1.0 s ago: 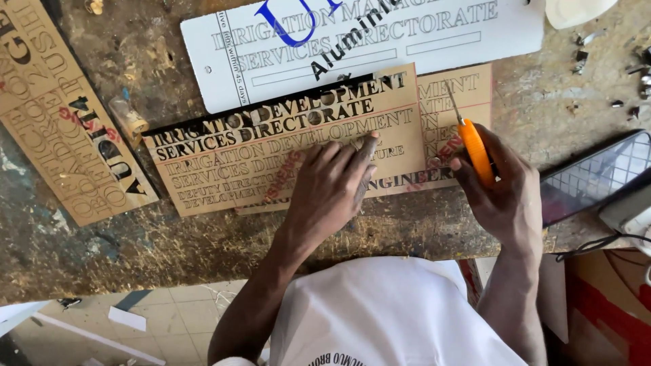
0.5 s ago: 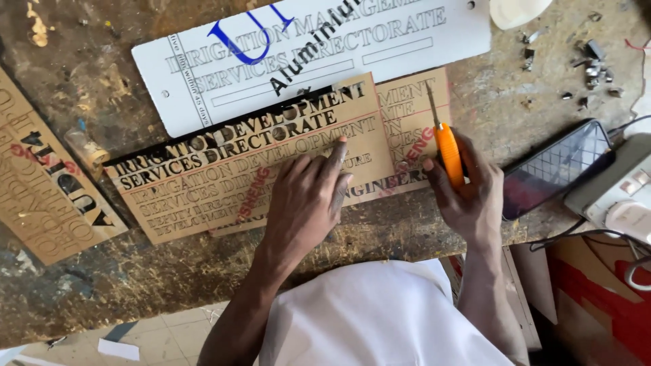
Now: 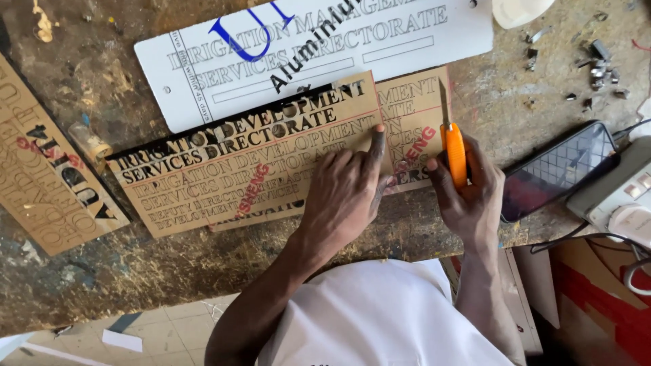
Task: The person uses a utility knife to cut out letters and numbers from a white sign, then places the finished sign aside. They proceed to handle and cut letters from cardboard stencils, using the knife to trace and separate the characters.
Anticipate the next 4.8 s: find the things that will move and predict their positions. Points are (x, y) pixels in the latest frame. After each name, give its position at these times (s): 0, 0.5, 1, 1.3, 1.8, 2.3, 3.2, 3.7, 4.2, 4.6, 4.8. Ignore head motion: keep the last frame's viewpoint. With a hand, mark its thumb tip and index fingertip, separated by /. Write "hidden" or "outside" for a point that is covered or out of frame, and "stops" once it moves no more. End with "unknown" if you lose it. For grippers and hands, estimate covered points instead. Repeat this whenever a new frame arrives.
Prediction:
left hand: (386, 176)/(380, 129) (386, 183)/(373, 133) (385, 184)/(369, 134) (386, 183)/(370, 135) (383, 181)/(370, 134) (383, 179)/(370, 134) (381, 178)/(369, 133) (381, 179)/(367, 134) (369, 188)/(354, 137) (353, 178)/(340, 134) (352, 178)/(339, 133)

